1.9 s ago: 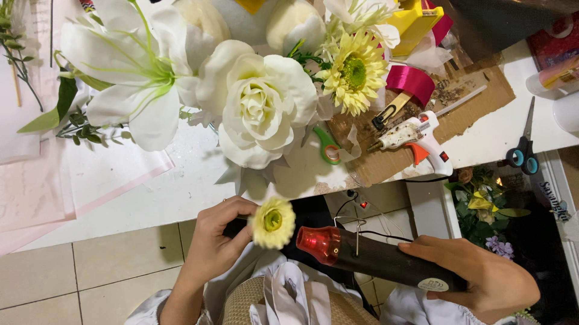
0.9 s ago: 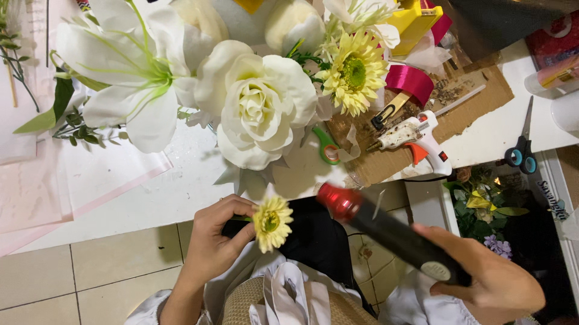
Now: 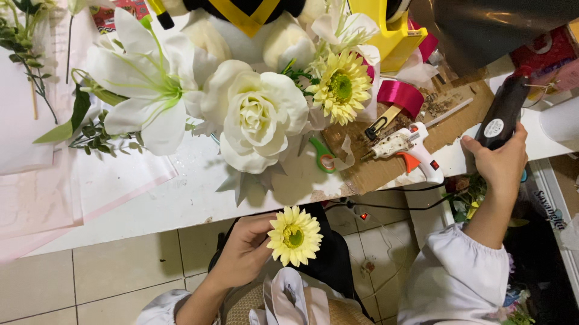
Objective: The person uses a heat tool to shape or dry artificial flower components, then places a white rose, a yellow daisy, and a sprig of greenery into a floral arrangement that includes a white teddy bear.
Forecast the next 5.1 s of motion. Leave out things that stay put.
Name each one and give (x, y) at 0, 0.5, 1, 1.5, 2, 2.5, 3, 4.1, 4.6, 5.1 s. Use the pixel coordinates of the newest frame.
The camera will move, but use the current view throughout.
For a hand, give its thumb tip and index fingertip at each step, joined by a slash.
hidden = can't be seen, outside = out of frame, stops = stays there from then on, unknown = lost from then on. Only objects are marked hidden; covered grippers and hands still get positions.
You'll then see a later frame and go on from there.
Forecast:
yellow daisy: (294, 236) (298, 236) (305, 237) (292, 239) (292, 234) (288, 234) hidden (289, 240) (289, 229) (282, 221)
left hand: (283, 233)/(296, 237) (290, 233)/(304, 232) (294, 233)/(306, 239) (287, 230)/(285, 245) (282, 236)/(287, 244) (280, 233)/(294, 234) (294, 236)/(300, 247) (286, 236)/(284, 249) (280, 228)/(287, 236) (271, 223)/(280, 231)
right hand: (465, 140)/(515, 124) (473, 138)/(514, 127) (342, 274)/(331, 216) (277, 299)/(273, 232) (271, 296)/(268, 245) (324, 293)/(312, 255) (249, 259)/(251, 229) (293, 286)/(293, 243) (263, 290)/(276, 239) (248, 293)/(262, 241)

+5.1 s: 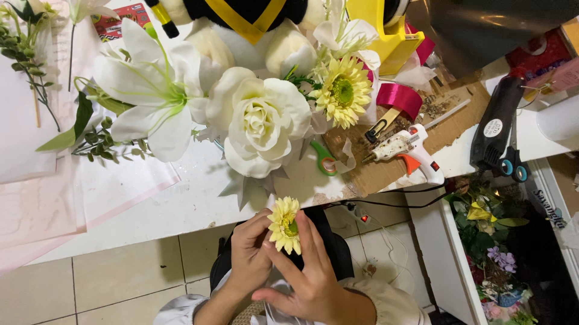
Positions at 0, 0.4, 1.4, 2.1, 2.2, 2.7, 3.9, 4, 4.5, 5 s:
yellow daisy: (287, 225) (276, 224) (262, 229) (211, 194) (207, 197) outside (182, 183) (181, 179) (95, 186) (49, 191)
floral arrangement with teddy bear: (252, 83) (252, 83) (252, 83) (252, 83) (252, 83) (252, 83) (249, 76) (249, 74) (245, 45) (251, 72)
left hand: (276, 227)/(285, 235) (272, 228)/(279, 234) (269, 238)/(263, 235) (263, 230)/(264, 226) (267, 229)/(271, 227) (154, 176)/(145, 177) (133, 163)/(221, 125) (163, 165)/(216, 118) (194, 103)/(196, 103) (194, 130)/(190, 135)
right hand: (255, 298)/(268, 245) (263, 303)/(268, 261) (279, 250)/(280, 246) (280, 237)/(276, 237) (279, 237)/(276, 239) (313, 201)/(310, 196) (293, 148)/(301, 95) (281, 139)/(302, 112) (280, 136)/(295, 103) (283, 133)/(298, 102)

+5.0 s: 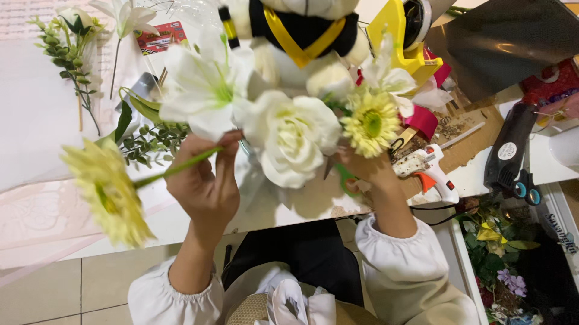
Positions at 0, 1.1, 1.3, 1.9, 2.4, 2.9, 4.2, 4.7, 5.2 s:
yellow daisy: (109, 192) (166, 187) (198, 162) (200, 128) (205, 147) (206, 133) (234, 143) (230, 148) (246, 181)
floral arrangement with teddy bear: (294, 93) (299, 107) (299, 107) (298, 102) (295, 101) (293, 99) (293, 99) (295, 108) (295, 108)
left hand: (234, 142)/(230, 146) (233, 144)/(225, 135) (233, 138)/(225, 128) (228, 146)/(222, 130) (237, 149)/(225, 165) (239, 142)/(224, 140) (230, 164)/(221, 159) (188, 159)/(199, 135) (197, 126)/(186, 126)
right hand: (308, 147)/(323, 118) (303, 145)/(318, 118) (304, 145)/(319, 119) (302, 140)/(320, 112) (299, 139)/(319, 111) (304, 141)/(324, 115) (308, 146)/(333, 120) (239, 176)/(236, 165) (255, 195)/(252, 190)

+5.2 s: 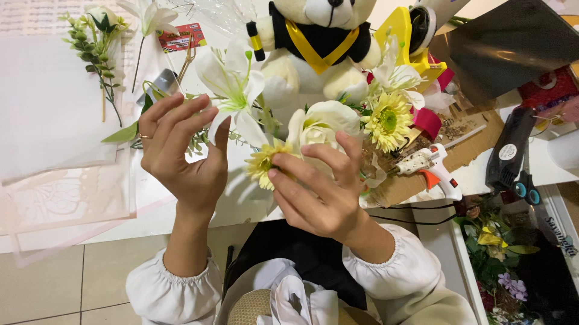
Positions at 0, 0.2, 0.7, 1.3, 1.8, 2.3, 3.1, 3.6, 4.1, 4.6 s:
yellow daisy: (269, 163) (272, 169) (265, 164) (263, 148) stops
left hand: (224, 113)/(215, 112) (222, 110)/(214, 110) (250, 128)/(238, 119) (232, 137)/(241, 126) (258, 153)/(249, 130) (264, 151)/(251, 127) (237, 168)/(223, 153) (267, 180)/(258, 160) (264, 177)/(256, 157) (319, 233)/(310, 235)
right hand: (277, 177)/(274, 173) (277, 183)/(280, 182) (274, 179)/(273, 176) (262, 169)/(261, 160) (322, 186)/(322, 180) (370, 149)/(379, 132) (398, 160)/(405, 140) (370, 166)/(376, 148) (377, 164)/(385, 147) (317, 254)/(314, 235)

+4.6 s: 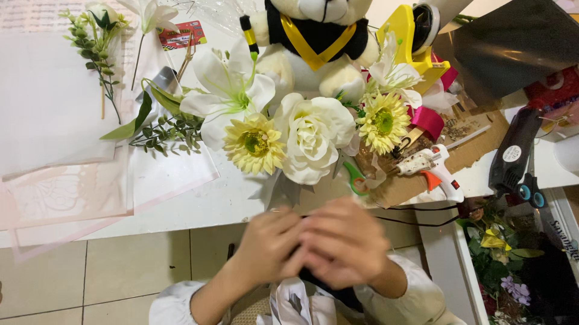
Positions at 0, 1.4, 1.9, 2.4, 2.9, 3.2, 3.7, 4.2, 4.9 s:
black heat gun with red nozzle: (515, 148) (515, 148) (515, 148) (515, 148) (515, 148) (515, 148) (519, 147) (526, 149) (423, 266)
green eucalyptus sprig: (170, 135) (193, 168) (250, 231) (323, 240) (365, 224) (381, 213) (376, 182) (366, 183) (359, 186)
left hand: (312, 234)/(303, 236) (149, 188)/(151, 177) (219, 274)/(229, 261) (296, 273)/(310, 268) (309, 247)/(318, 242) (341, 250)/(347, 242) (333, 205)/(326, 202) (331, 198)/(329, 195) (316, 204)/(327, 196)
right hand: (308, 256)/(306, 236) (310, 248)/(308, 240) (287, 288)/(278, 258) (312, 241)/(301, 223) (355, 221)/(366, 200) (369, 213)/(393, 186) (503, 166)/(534, 161) (511, 162)/(551, 153) outside/(460, 270)

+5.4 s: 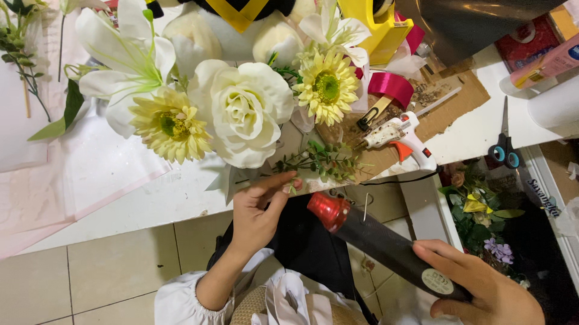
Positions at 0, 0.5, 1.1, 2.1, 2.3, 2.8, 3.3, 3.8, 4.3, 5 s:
black heat gun with red nozzle: (389, 246) (393, 245) (389, 251) (380, 242) (376, 238) (388, 236) (396, 241) (408, 224) (412, 222) (407, 221)
left hand: (287, 188)/(294, 176) (298, 195)/(294, 179) (291, 194)/(292, 181) (269, 196)/(272, 193) (278, 203)/(276, 202) (277, 190)/(275, 184) (295, 182)/(287, 174) (298, 185)/(296, 177) (281, 187)/(291, 180) (277, 179)/(277, 189)
right hand: (430, 309)/(415, 245) (431, 308)/(415, 242) (431, 313)/(413, 250) (421, 305)/(399, 242) (417, 300)/(393, 236) (425, 296)/(406, 235) (433, 304)/(420, 240) (435, 295)/(432, 227) stops

